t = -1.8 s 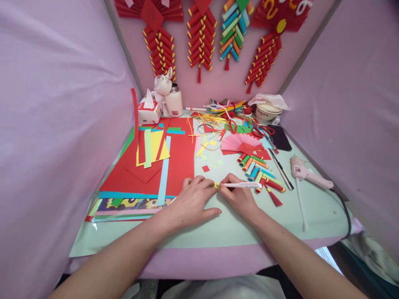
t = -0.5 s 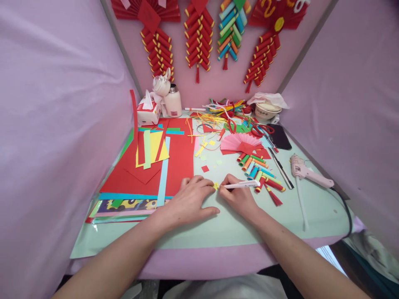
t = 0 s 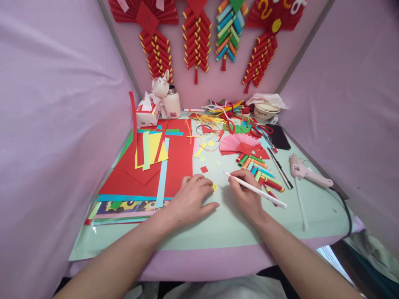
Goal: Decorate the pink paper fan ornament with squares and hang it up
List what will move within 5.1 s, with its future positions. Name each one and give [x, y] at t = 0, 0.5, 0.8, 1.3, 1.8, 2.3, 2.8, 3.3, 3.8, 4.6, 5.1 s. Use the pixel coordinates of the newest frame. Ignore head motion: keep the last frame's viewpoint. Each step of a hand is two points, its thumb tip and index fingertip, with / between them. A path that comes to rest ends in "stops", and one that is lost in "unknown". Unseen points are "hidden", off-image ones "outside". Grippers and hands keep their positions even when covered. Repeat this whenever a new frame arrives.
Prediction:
white pen: [254, 189] [264, 176] [272, 191] [306, 200] [287, 176] [275, 196] [242, 199] [240, 200] [239, 205] [240, 206] [267, 183]
small light green paper square: hidden hidden hidden hidden [241, 177] [233, 197] [228, 191] hidden hidden [220, 187] [221, 187]
left hand: [218, 204]/[214, 196] [216, 206]/[218, 197] [215, 199]/[213, 199] [214, 196]/[217, 195] [221, 190]/[223, 180] [215, 171]/[215, 171] [240, 228]/[233, 200] [237, 224]/[226, 194] [237, 226]/[222, 194] [226, 226]/[222, 194] [224, 228]/[223, 195]
right hand: [232, 178]/[231, 178] [244, 169]/[245, 169] [250, 171]/[242, 166] [274, 174]/[268, 176] [265, 154]/[264, 165] [253, 174]/[254, 177] [241, 187]/[233, 184] [237, 188]/[230, 187] [233, 194]/[226, 192] [230, 194]/[222, 191] [240, 179]/[233, 181]

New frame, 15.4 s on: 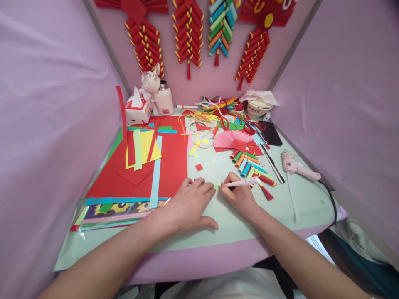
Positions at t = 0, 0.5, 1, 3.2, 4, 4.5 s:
white pen: [240, 184] [248, 198] [235, 207] [232, 196] [258, 170] [249, 173]
small light green paper square: [216, 188] [216, 186] [215, 186] [209, 183] hidden hidden
left hand: [220, 229]/[217, 194] [220, 227]/[217, 194] [207, 191]/[201, 187] unknown
right hand: [222, 184]/[228, 189] [234, 177]/[229, 171] [226, 193]/[218, 193] [228, 191]/[223, 186] [235, 172]/[230, 174] [230, 175]/[235, 179]

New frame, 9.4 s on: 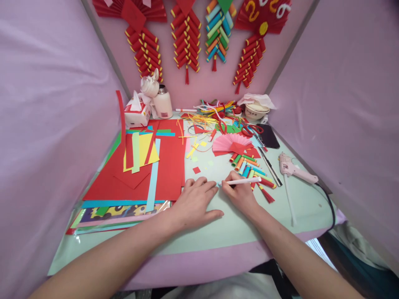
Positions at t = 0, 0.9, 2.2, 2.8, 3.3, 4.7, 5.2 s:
white pen: [241, 181] [242, 181] [242, 181] [242, 180] [241, 180] [222, 164] [210, 151]
left hand: [224, 214]/[221, 191] [224, 214]/[221, 192] [224, 214]/[221, 191] [224, 214]/[220, 191] [224, 214]/[221, 191] [221, 215]/[219, 194] [219, 206]/[216, 194]
right hand: [223, 182]/[230, 187] [224, 181]/[231, 187] [224, 182]/[230, 188] [224, 182]/[231, 187] [224, 182]/[231, 187] [218, 157]/[210, 155] [226, 161]/[218, 159]

